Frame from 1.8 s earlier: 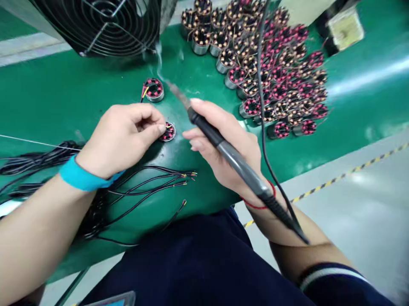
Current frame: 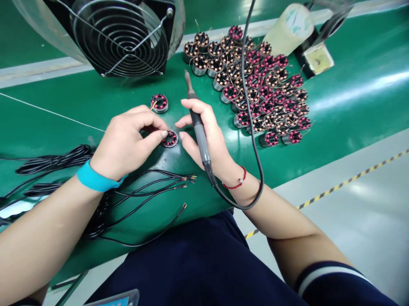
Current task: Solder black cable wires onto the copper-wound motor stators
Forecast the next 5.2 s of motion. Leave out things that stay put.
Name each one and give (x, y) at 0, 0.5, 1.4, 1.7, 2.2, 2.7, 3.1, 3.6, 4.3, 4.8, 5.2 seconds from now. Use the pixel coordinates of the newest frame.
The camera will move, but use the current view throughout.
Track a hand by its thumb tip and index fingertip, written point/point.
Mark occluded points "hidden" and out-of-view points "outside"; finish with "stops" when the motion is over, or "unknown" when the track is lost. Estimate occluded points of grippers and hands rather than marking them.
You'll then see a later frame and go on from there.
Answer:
soldering iron: (199, 129) (193, 135) (193, 137) (217, 130) (242, 132) (241, 132) (243, 131) (197, 133) (197, 131) (198, 132) (189, 133)
thin silver solder wire: (52, 113) (60, 125) (56, 140) (55, 140) (65, 142) (69, 142) (69, 142) (65, 141) (65, 137) (66, 142) (58, 131)
left hand: (164, 130)/(166, 136) (166, 136)/(166, 137) (165, 135)/(164, 139) (162, 133)/(161, 136) (160, 131)/(161, 136) (159, 131)/(161, 135) (159, 130)/(161, 135) (158, 131)/(161, 134) (161, 131)/(162, 136) (167, 130)/(164, 133) (163, 125)/(159, 124)
right hand: (182, 135)/(180, 106) (178, 135)/(170, 110) (179, 135)/(171, 108) (192, 124)/(185, 110) (209, 125)/(197, 129) (209, 120)/(197, 128) (212, 119)/(201, 122) (181, 125)/(171, 108) (181, 128)/(175, 104) (185, 133)/(178, 103) (181, 133)/(172, 108)

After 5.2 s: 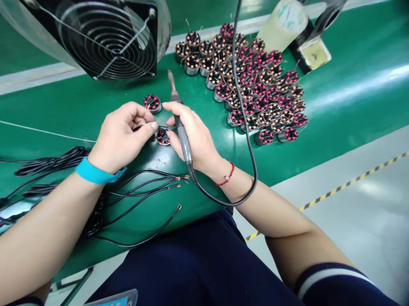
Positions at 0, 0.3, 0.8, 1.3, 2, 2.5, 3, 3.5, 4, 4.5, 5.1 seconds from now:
soldering iron: (181, 132) (193, 125) (201, 130) (201, 133) (206, 126) (209, 122) (204, 128) (191, 143) (191, 142) (198, 130) (202, 130)
copper-wound motor stator: (164, 136) (155, 119) (154, 119) (57, 52) (64, 25) outside hidden hidden hidden hidden hidden
copper-wound motor stator: (152, 104) (152, 104) (152, 101) (52, 31) (54, 6) outside hidden hidden hidden hidden hidden
pair of bundled black cables: (50, 162) (50, 162) (50, 162) (62, 149) (66, 122) hidden hidden hidden hidden hidden hidden
bundled black cable: hidden hidden hidden hidden hidden hidden hidden hidden (70, 188) (49, 172) (48, 148)
bundled black cable: hidden hidden hidden hidden hidden hidden hidden hidden (85, 193) (64, 179) (54, 164)
thin silver solder wire: (48, 132) outside outside outside hidden hidden hidden outside outside outside outside
left hand: (155, 125)/(152, 124) (145, 116)/(135, 92) (146, 104)/(146, 109) (49, 29)/(47, 35) (8, 83)/(11, 96) unknown
right hand: (173, 133)/(162, 108) (183, 126)/(175, 98) (187, 127)/(179, 96) (188, 125)/(179, 103) (190, 118)/(187, 105) (192, 115)/(191, 103) (184, 119)/(177, 107) (172, 141)/(159, 124) (173, 140)/(159, 124) (179, 130)/(170, 111) (183, 125)/(174, 107)

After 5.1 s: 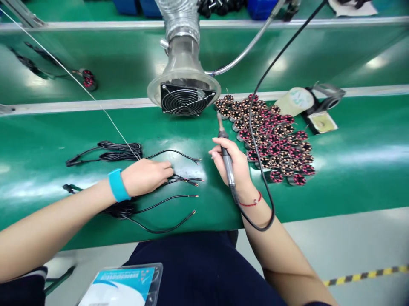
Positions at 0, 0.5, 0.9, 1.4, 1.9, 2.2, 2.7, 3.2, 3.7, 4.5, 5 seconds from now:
soldering iron: (227, 160) (261, 157) (247, 145) (222, 144) (209, 155) (207, 152) (212, 154) (225, 149) (222, 149) (223, 151) (216, 148)
copper-wound motor stator: hidden hidden (242, 136) (207, 145) (190, 155) (189, 154) (198, 153) stops
thin silver solder wire: (105, 112) (110, 112) (114, 109) (107, 114) (122, 113) (121, 113) (120, 115) (119, 116) (125, 113) stops
left hand: (165, 178)/(164, 179) (183, 168)/(183, 171) (188, 155)/(185, 157) (190, 147)/(189, 153) (179, 152)/(197, 143) (185, 154)/(196, 150) (191, 148)/(192, 143) (190, 149)/(190, 147) (198, 157)/(199, 150) stops
right hand: (214, 153)/(212, 141) (251, 149)/(244, 138) (244, 141)/(240, 132) (220, 150)/(212, 131) (201, 159)/(198, 141) (197, 155)/(198, 136) (202, 160)/(203, 137) (215, 155)/(214, 133) (208, 152)/(212, 135) (212, 150)/(211, 135) (204, 148)/(206, 132)

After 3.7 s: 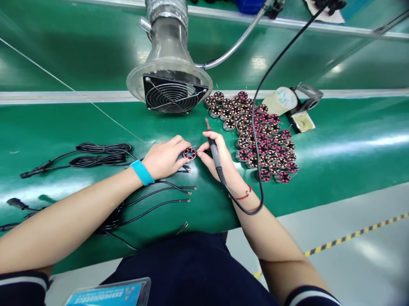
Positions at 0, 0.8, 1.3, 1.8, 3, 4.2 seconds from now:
soldering iron: (213, 150) (215, 151) (208, 148) (208, 152) (214, 157) (207, 163)
thin silver solder wire: (99, 109) (96, 110) (97, 110) (94, 114) (87, 111) (82, 126)
left hand: (188, 158)/(189, 150) (187, 158)/(190, 149) (187, 157)/(190, 149) (185, 154)/(184, 146) (175, 151)/(173, 152) (185, 161)/(180, 165)
right hand: (199, 152)/(203, 135) (203, 151)/(203, 135) (194, 148)/(197, 131) (201, 150)/(195, 135) (198, 154)/(203, 134) (190, 159)/(198, 142)

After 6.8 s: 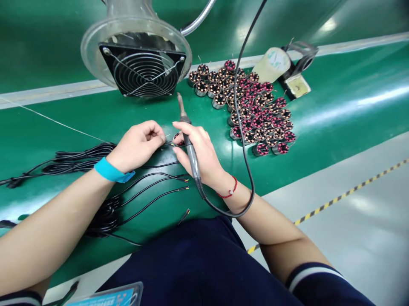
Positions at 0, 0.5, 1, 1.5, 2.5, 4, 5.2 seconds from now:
soldering iron: (189, 144) (195, 143) (191, 145) (220, 162) (230, 165) (190, 145) (231, 148)
copper-wound motor stator: (178, 139) (178, 138) (177, 143) (172, 148) stops
bundled black cable: (83, 154) (85, 153) (87, 153) (91, 152) (94, 151) (89, 152) (94, 151)
thin silver solder wire: (58, 122) (74, 121) (78, 114) (82, 121) (90, 123) (81, 114) (87, 126)
left hand: (166, 139)/(163, 141) (169, 144)/(170, 147) (165, 142)/(165, 147) (165, 144)/(165, 148) (164, 141)/(166, 146) stops
right hand: (177, 148)/(170, 125) (180, 142)/(179, 119) (182, 150)/(176, 126) (199, 154)/(198, 138) (204, 159)/(202, 150) (176, 145)/(173, 121) (199, 139)/(192, 138)

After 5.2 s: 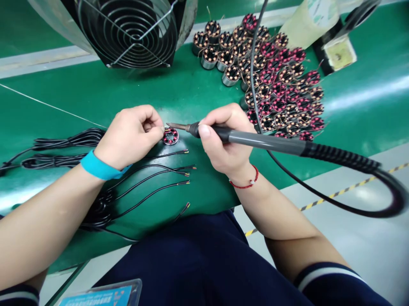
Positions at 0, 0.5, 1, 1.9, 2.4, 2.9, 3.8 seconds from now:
soldering iron: (246, 138) (243, 137) (231, 134) (194, 131) (198, 133) (213, 124) (212, 117)
copper-wound motor stator: (170, 136) (170, 137) (170, 136) (171, 138) (170, 136) (141, 105) (135, 100)
bundled black cable: (69, 140) (68, 141) (68, 141) (58, 142) (67, 141) (34, 147) (53, 142)
thin silver solder wire: (54, 107) (56, 109) (55, 108) (44, 95) (33, 111) outside outside
left hand: (159, 130)/(160, 133) (158, 131)/(159, 132) (158, 129)/(159, 131) (160, 131)/(159, 134) (168, 128)/(164, 133) (126, 87)/(123, 97) (164, 125)/(176, 131)
right hand: (201, 126)/(193, 123) (203, 124)/(197, 127) (196, 121)/(193, 112) (178, 128)/(171, 102) (184, 132)/(176, 100) (200, 114)/(190, 95) (203, 115)/(194, 97)

